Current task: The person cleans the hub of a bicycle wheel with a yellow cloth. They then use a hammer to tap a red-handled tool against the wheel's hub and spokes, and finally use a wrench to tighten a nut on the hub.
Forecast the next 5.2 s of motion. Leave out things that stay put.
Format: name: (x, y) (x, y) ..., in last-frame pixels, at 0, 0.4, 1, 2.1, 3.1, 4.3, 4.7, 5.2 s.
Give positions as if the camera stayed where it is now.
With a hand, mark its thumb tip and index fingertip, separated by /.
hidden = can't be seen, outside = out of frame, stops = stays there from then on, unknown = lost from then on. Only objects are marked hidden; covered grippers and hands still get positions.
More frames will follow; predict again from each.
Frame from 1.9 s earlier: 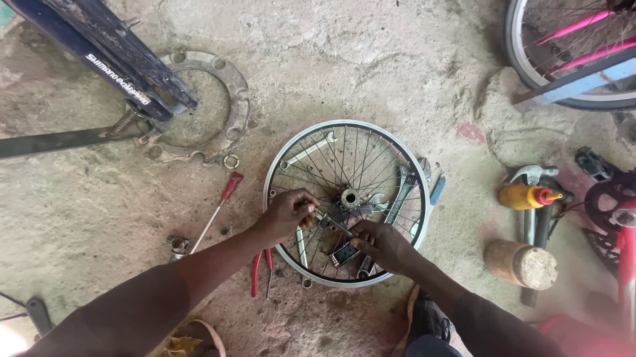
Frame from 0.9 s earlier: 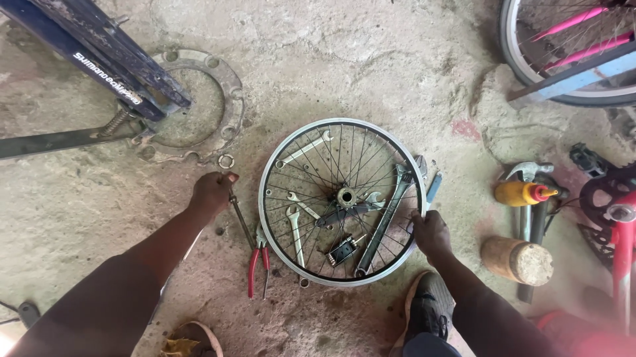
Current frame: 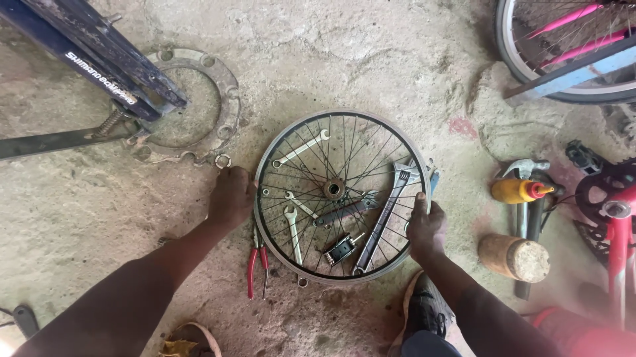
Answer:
tireless silver-rimmed bicycle wheel: (341, 195) (339, 178) (348, 134) (352, 135) (370, 157) (351, 155) (349, 143) (344, 176)
left hand: (254, 183)/(244, 181) (250, 163)/(252, 176) (235, 116)/(249, 127) (230, 130)/(244, 136) (263, 163)/(276, 169) (251, 142)/(253, 148) (244, 132)/(255, 145) (251, 160)/(260, 177)
right hand: (424, 195)/(415, 213) (431, 177)/(422, 196) (463, 141)/(440, 149) (485, 155)/(450, 162) (504, 182)/(459, 184) (482, 178)/(449, 179) (464, 161)/(434, 161) (443, 173)/(426, 180)

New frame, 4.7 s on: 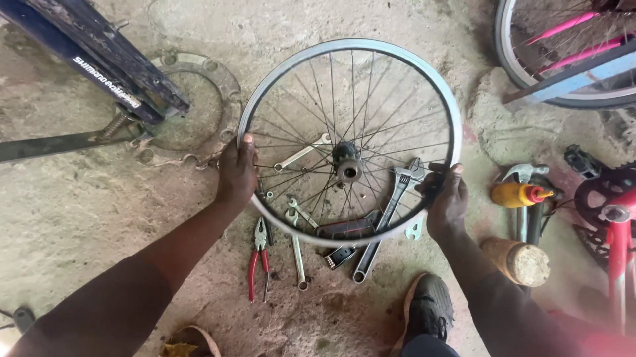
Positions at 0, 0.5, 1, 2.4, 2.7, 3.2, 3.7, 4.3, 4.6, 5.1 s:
tireless silver-rimmed bicycle wheel: (348, 149) (342, 181) (345, 181) (343, 169) (340, 167) (341, 182) (362, 167) (360, 160) (362, 153) (362, 148)
left hand: (244, 137)/(255, 150) (250, 165)/(260, 182) (249, 166)/(260, 183) (237, 137)/(254, 154) (233, 139)/(250, 158) (246, 139)/(248, 129) (258, 135)/(268, 136) (264, 152)/(261, 130) (265, 155)/(266, 137) (262, 151)/(262, 132)
right hand: (461, 166)/(432, 166) (440, 178)/(424, 184) (446, 182)/(426, 192) (431, 194)/(436, 179) (435, 191)/(442, 176) (441, 181)/(445, 162) (499, 149)/(457, 158) (460, 172)/(470, 152) (468, 170)/(460, 165) (466, 172)/(458, 168)

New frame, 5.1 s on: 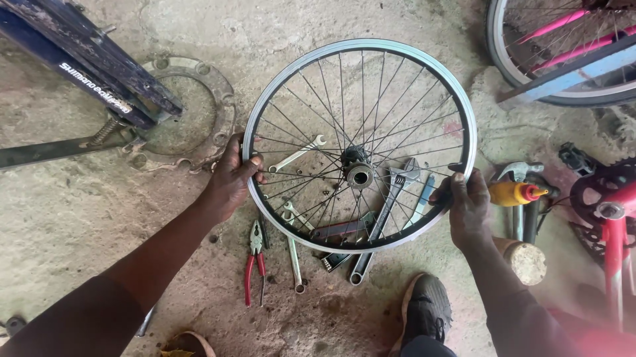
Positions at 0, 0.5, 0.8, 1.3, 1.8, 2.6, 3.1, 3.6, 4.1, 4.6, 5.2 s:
tireless silver-rimmed bicycle wheel: (358, 152) (356, 161) (357, 160) (362, 137) (354, 153) (352, 161) (347, 161) (344, 172) (346, 177) (345, 163) (352, 148)
left hand: (257, 157)/(257, 139) (253, 156)/(257, 141) (254, 151)/(260, 140) (228, 135)/(248, 141) (236, 146)/(254, 153) (241, 135)/(255, 139) (240, 134)/(254, 139) (233, 130)/(240, 130) (246, 135)/(255, 124) (239, 130)/(255, 135) (239, 131)/(254, 127)
right hand: (462, 174)/(454, 170) (461, 170)/(448, 169) (463, 169)/(451, 166) (499, 155)/(464, 155) (482, 174)/(449, 178) (452, 163)/(437, 171) (443, 162)/(432, 172) (450, 165)/(444, 163) (447, 169)/(433, 160) (450, 169)/(435, 168) (458, 167)/(445, 163)

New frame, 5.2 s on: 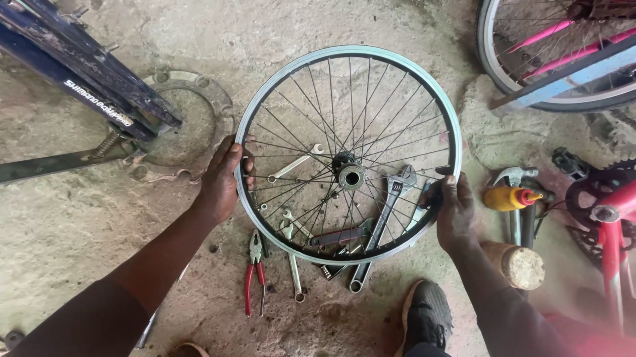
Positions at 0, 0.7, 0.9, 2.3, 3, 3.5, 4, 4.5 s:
tireless silver-rimmed bicycle wheel: (348, 159) (348, 150) (349, 166) (346, 174) (336, 186) (337, 184) (327, 178) (323, 189)
left hand: (237, 143)/(252, 139) (231, 143)/(247, 135) (234, 142)/(250, 138) (235, 142)/(255, 141) (232, 143)/(250, 124) (246, 150)/(253, 144) (260, 155)/(259, 149) (263, 170)/(263, 163)
right hand: (453, 175)/(440, 172) (463, 172)/(450, 168) (460, 171)/(442, 172) (463, 178)/(436, 181) (480, 182)/(439, 157) (452, 175)/(439, 163) (357, 210)/(357, 187) (344, 217)/(348, 201)

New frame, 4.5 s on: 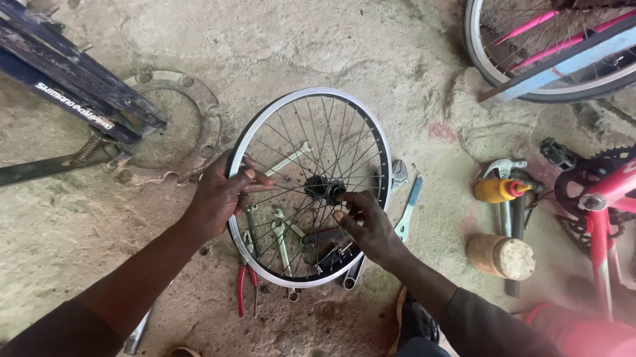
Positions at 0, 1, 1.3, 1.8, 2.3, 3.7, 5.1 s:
tireless silver-rimmed bicycle wheel: (313, 187) (302, 192) (302, 192) (302, 192) (302, 192) (302, 192) (289, 168)
stained yellow cloth: hidden outside outside outside outside outside (469, 276)
left hand: (248, 170)/(249, 164) (171, 311)/(176, 297) outside outside/(93, 338) outside/(162, 345) outside (272, 179)/(269, 171)
right hand: (333, 215)/(337, 198) outside/(265, 319) (221, 355)/(212, 338) (145, 352)/(141, 346) (216, 323)/(233, 304) outside (475, 177)/(433, 174)

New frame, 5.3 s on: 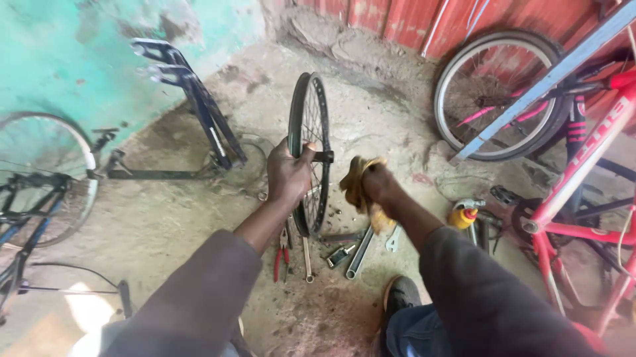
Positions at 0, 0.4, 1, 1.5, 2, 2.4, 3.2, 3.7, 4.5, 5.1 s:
tireless silver-rimmed bicycle wheel: (311, 156) (329, 151) (250, 175) (257, 179) (259, 171) (231, 163) (249, 177) (258, 170) (226, 161) (252, 174)
stained yellow cloth: (363, 188) (357, 166) (315, 194) (315, 191) (302, 184) (344, 157) (316, 177) (317, 171) (331, 151) (320, 173)
left hand: (315, 148)/(310, 157) (263, 164)/(270, 149) (276, 178)/(285, 166) (278, 166)/(285, 173) (275, 162)/(279, 177) (259, 152)/(272, 164) (278, 159)/(288, 172) (280, 152)/(277, 158) (253, 148)/(266, 155) (277, 158)/(285, 172)
right hand: (366, 141)/(356, 149) (358, 160)/(349, 165) (316, 184)/(320, 178) (313, 183)/(316, 180) (310, 174)/(295, 176) (357, 131)/(345, 138) (300, 175)/(305, 171) (293, 179)/(303, 167) (334, 157)/(334, 144) (305, 178)/(304, 180)

